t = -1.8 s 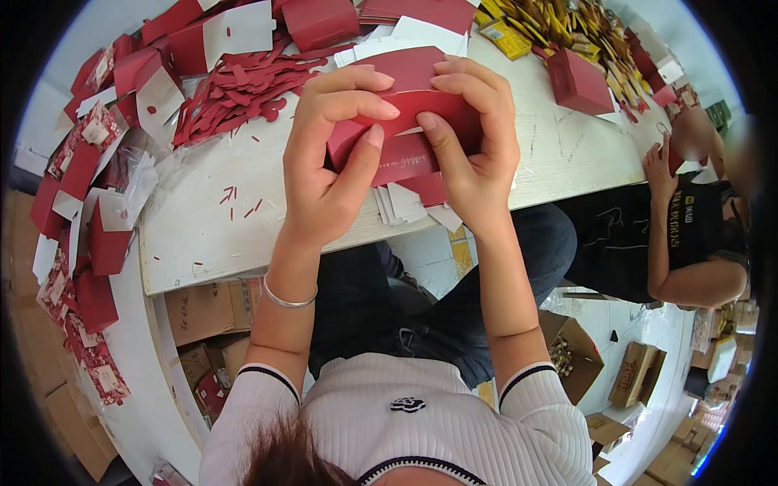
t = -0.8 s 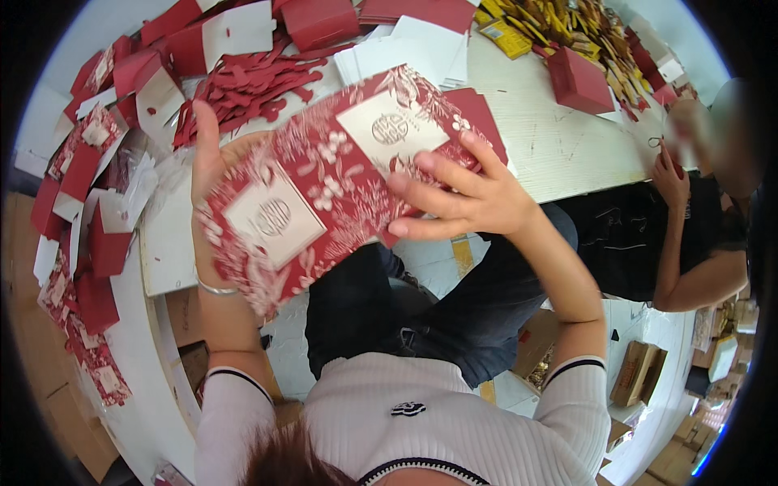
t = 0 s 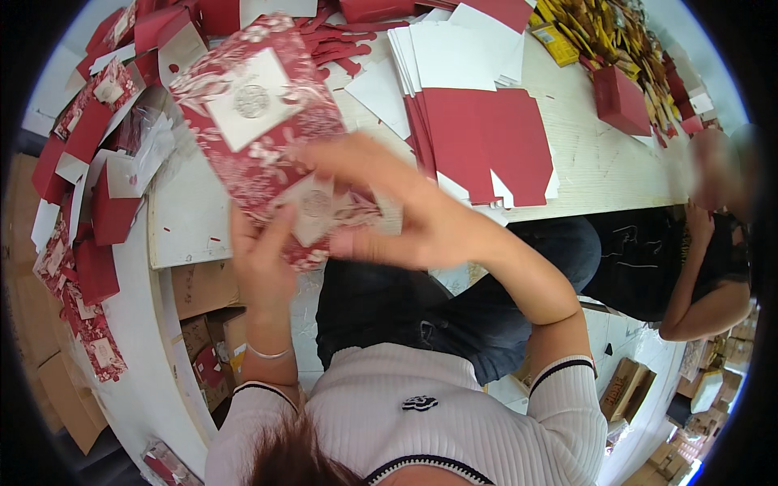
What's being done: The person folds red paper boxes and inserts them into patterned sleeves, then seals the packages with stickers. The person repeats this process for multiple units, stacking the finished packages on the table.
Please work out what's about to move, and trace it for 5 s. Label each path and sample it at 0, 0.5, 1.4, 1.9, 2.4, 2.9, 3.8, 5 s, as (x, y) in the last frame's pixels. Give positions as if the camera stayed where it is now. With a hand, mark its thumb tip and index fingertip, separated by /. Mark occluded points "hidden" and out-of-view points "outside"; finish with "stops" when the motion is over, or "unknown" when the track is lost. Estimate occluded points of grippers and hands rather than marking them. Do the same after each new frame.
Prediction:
red floral paper gift box: (277, 143) (252, 151) (351, 148) (351, 148) (351, 148) (351, 148) (361, 155) (360, 172)
red handle strip: hidden hidden (454, 218) (372, 200) (370, 194) (372, 224) (369, 140) (377, 137)
left hand: (284, 206)/(257, 166) (238, 205)/(232, 165) (348, 182)/(397, 188) (348, 164)/(352, 134) (363, 200)/(378, 174) (362, 227)/(359, 203) (350, 177)/(359, 165) (341, 164)/(358, 159)
right hand: (338, 247)/(299, 155) (352, 54)/(356, 48) (536, 207)/(514, 177) (404, 229)/(397, 203) (379, 207)/(392, 199) (374, 228)/(359, 194) (387, 135)/(366, 122) (374, 139)/(360, 133)

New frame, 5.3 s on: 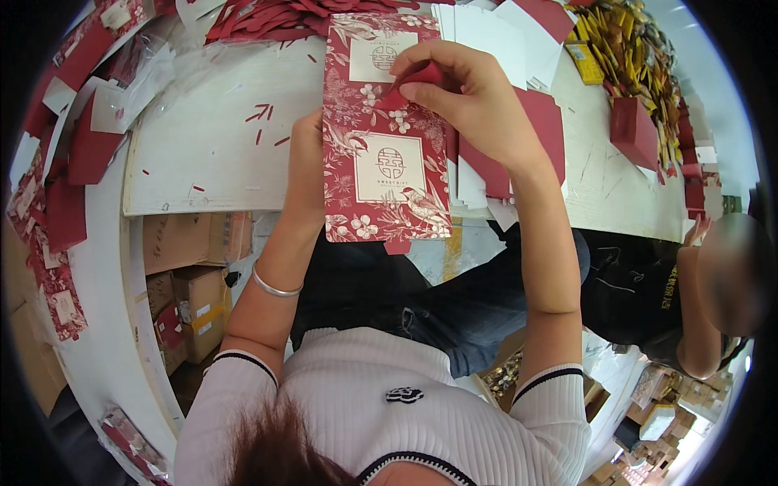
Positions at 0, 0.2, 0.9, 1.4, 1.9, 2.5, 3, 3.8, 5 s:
red floral paper gift box: (385, 129) (385, 133) (346, 102) (618, 79) stops
red floral paper gift box: (535, 131) (535, 131) (535, 131) (518, 138) (530, 136) (496, 90) (604, 139) (567, 135) (557, 115)
red handle strip: (413, 83) (385, 82) (386, 51) hidden hidden hidden hidden hidden hidden
left hand: (358, 113)/(381, 111) (366, 126)/(389, 123) (271, 12)/(294, 25) (490, 207)/(493, 144) (496, 212)/(497, 127) (455, 70)/(425, 16) (493, 210)/outside (495, 123)/(507, 32) (491, 105)/(511, 55)
right hand: (408, 91)/(401, 73) (394, 82)/(384, 59) (423, 222)/(511, 25) (525, 95)/(529, 90) (523, 80)/(534, 87) (633, 112)/(655, 63) (547, 204)/(619, 104) (549, 129)/(599, 89) (543, 129)/(592, 102)

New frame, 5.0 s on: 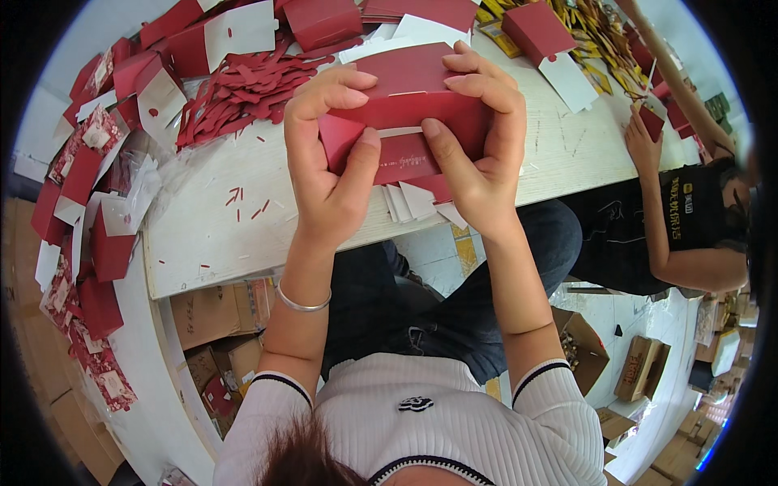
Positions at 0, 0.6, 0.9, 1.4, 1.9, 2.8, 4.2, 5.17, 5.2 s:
red floral paper gift box: (405, 115) (382, 108) (265, 197) (274, 194) (277, 203) (245, 195) (245, 195) (268, 200) (268, 197)
red handle strip: hidden hidden hidden hidden hidden (274, 209) (279, 236) (257, 180) (257, 175)
left hand: (373, 131)/(350, 91) (346, 244)/(332, 186) (138, 171)/(220, 152) (262, 215)/(259, 187) (224, 234)/(254, 217) (260, 193)/(255, 158) (264, 239)/(257, 220) (236, 222)/(247, 197) (238, 220)/(248, 195)
right hand: (431, 127)/(444, 82) (409, 150)/(429, 41) (334, 195)/(293, 229) (308, 215)/(268, 181) (322, 84)/(323, 75) (286, 223)/(282, 173) (283, 233)/(268, 218) (266, 171)/(254, 170) (263, 169)/(253, 168)

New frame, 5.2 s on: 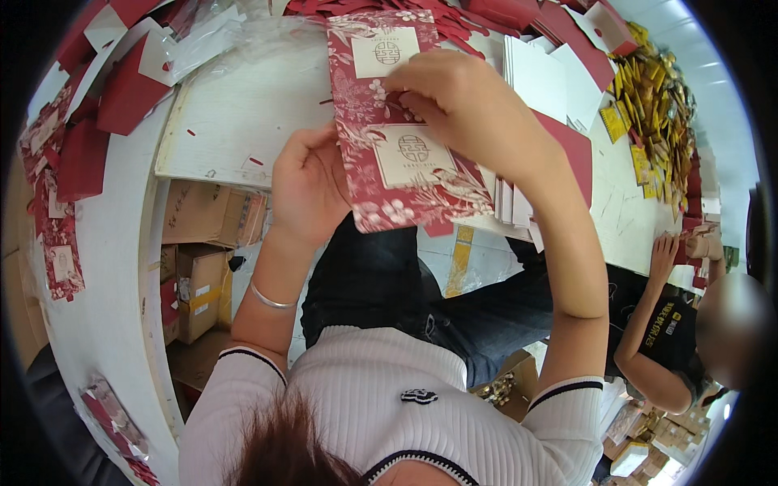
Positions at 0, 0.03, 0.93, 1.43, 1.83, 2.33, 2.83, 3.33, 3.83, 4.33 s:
red floral paper gift box: (395, 128) (395, 124) (407, 124) (413, 124) (425, 115) (601, 95) (656, 153) stops
red floral paper gift box: (562, 156) (562, 156) (562, 156) (562, 156) (562, 156) (562, 156) (554, 177) (566, 175) (560, 166) (611, 166)
red handle strip: (399, 100) (401, 95) (432, 83) (427, 88) (439, 61) (642, 135) hidden hidden hidden hidden
left hand: (351, 130)/(371, 109) (351, 129)/(370, 108) (379, 102)/(400, 103) (383, 107)/(404, 108) (351, 97)/(348, 80) (428, 71)/(438, 25) (520, 229)/(540, 192) (530, 201)/(547, 148) (548, 173)/(533, 76) (543, 53)/(541, 69)
right hand: (415, 97)/(402, 88) (412, 93)/(402, 85) (422, 83)/(418, 78) (424, 86)/(416, 80) (435, 63)/(434, 40) (656, 102)/(645, 85) (559, 129)/(563, 119) (550, 111)/(568, 119) (552, 81)/(563, 89) (578, 226)/(641, 177)

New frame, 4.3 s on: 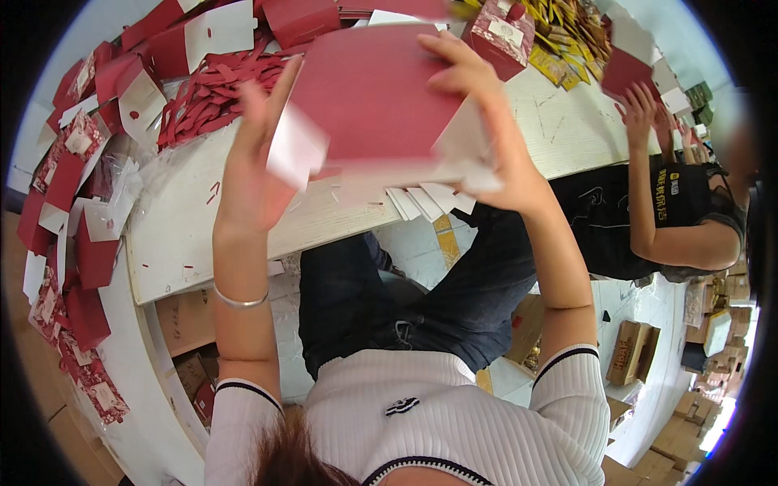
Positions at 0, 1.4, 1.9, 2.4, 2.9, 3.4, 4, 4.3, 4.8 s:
red floral paper gift box: (379, 103) (398, 97) (397, 113) (384, 118) (411, 115) (377, 118) (377, 116) (378, 104) (371, 95)
left hand: (243, 89)/(311, 70) (336, 98)/(322, 44) (419, 193)/(384, 106) (329, 126)/(313, 89) (307, 161)/(349, 46) (330, 121)/(341, 88) (346, 121)/(332, 90) (352, 110)/(351, 81) (329, 112)/(341, 95)
right hand: (426, 174)/(430, 81) (437, 107)/(495, 36) (389, 186)/(382, 164) (520, 137)/(563, 88) (456, 98)/(457, 51) (434, 113)/(430, 66) (404, 113)/(422, 64) (403, 101)/(421, 63) (396, 125)/(387, 94)

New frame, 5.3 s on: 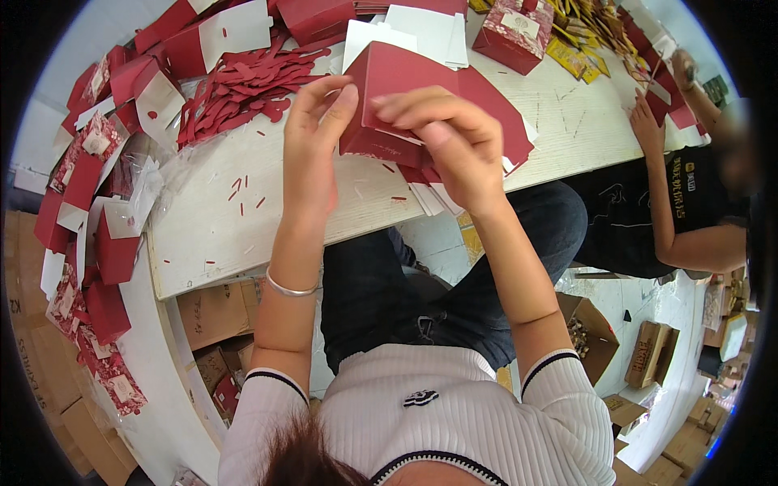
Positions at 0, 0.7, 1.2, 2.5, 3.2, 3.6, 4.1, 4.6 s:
red floral paper gift box: (399, 103) (407, 139) (420, 135) (322, 158) (183, 207) (297, 193) (289, 148) (289, 148)
red handle strip: hidden hidden hidden hidden hidden (296, 51) (322, 112) (341, 160)
left hand: (350, 93)/(344, 70) (403, 180)/(326, 114) (421, 198)/(351, 120) (295, 213)/(261, 175) (172, 257)/(145, 235) (266, 212)/(229, 183) (293, 134)/(242, 84) (312, 148)/(347, 145)
right hand: (418, 133)/(405, 128) (479, 195)/(469, 169) (420, 161)/(427, 153) (346, 184)/(331, 169) (297, 81)/(321, 89) (324, 37)/(327, 37) (356, 116)/(356, 92) (389, 146)/(369, 131)

